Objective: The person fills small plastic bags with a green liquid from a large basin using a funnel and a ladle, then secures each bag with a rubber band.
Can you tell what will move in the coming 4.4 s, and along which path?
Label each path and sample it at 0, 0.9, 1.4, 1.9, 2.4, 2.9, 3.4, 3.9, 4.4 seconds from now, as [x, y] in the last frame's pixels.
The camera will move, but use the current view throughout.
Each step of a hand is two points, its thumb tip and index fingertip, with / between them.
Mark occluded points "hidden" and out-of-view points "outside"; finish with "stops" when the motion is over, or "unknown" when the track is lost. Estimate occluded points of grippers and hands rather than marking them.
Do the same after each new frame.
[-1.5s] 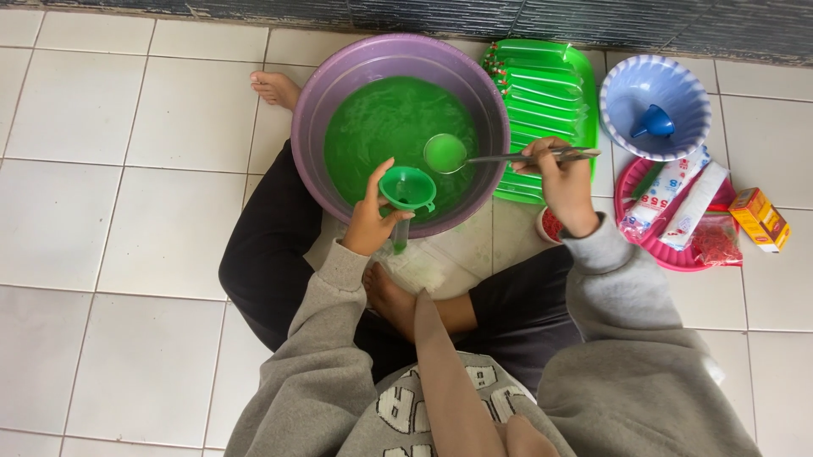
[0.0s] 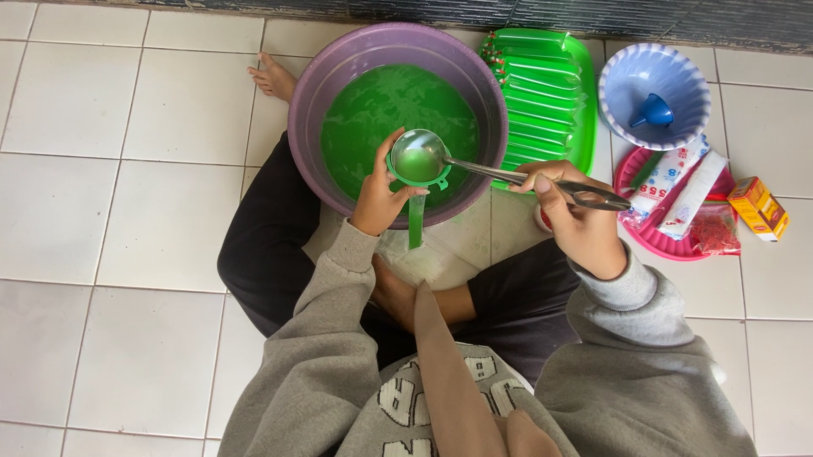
metal ladle: [502, 175] [499, 176] [496, 184] [491, 184] [561, 180] [492, 255] [448, 274] stops
green plastic funnel: [418, 173] [417, 173] [413, 172] [412, 168] [438, 187] [462, 229] [469, 226] [523, 201] [486, 225]
narrow plastic bag of green liquid: [415, 221] [416, 221] [414, 221] [414, 220] [424, 226] [436, 226] [446, 226] [456, 226] [476, 225]
left hand: [428, 190]/[398, 129] [427, 190]/[397, 129] [425, 188]/[393, 128] [425, 187]/[392, 129] [445, 200]/[412, 137] [458, 231]/[456, 207] [455, 226]/[460, 200] [472, 229]/[475, 200] [476, 215]/[467, 199]
right hand: [536, 173]/[522, 186] [532, 177]/[517, 189] [526, 197]/[508, 201] [529, 210]/[512, 215] [612, 191]/[597, 199] [481, 276]/[493, 263] [491, 253]/[498, 240] [526, 220]/[531, 218] [487, 232]/[488, 222]

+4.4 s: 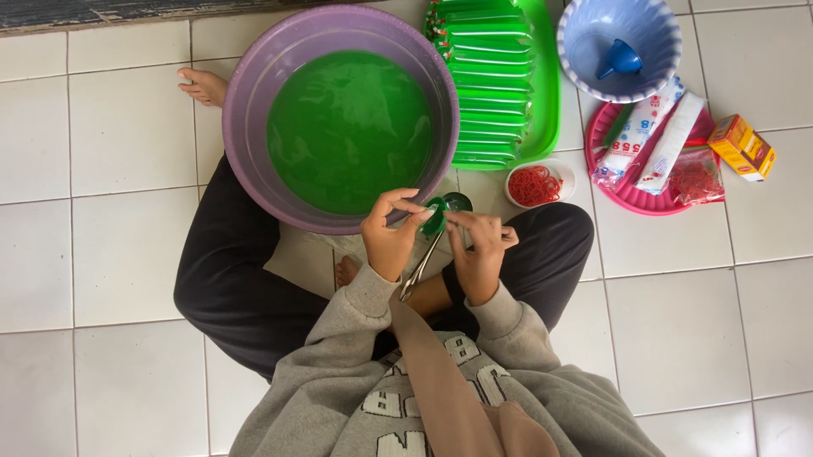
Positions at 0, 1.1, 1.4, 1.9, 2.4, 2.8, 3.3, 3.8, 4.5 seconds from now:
narrow plastic bag of green liquid: [433, 217] [413, 242] [416, 236] [416, 243] [406, 253] [404, 251] [409, 251] [452, 285] [489, 215]
left hand: [430, 208]/[417, 193] [425, 222]/[408, 228] [409, 216]/[396, 222] [412, 216]/[407, 229] [402, 219]/[402, 238] [403, 209]/[399, 233] [410, 211]/[407, 234] [459, 240]/[451, 254] [509, 189]/[500, 204]
right hand: [448, 221]/[446, 211] [394, 266]/[423, 206] [406, 230]/[411, 211] [410, 244]/[409, 227] [413, 225]/[384, 236] [405, 233]/[380, 224] [399, 249]/[394, 233] [468, 260]/[439, 289] [524, 177]/[527, 178]

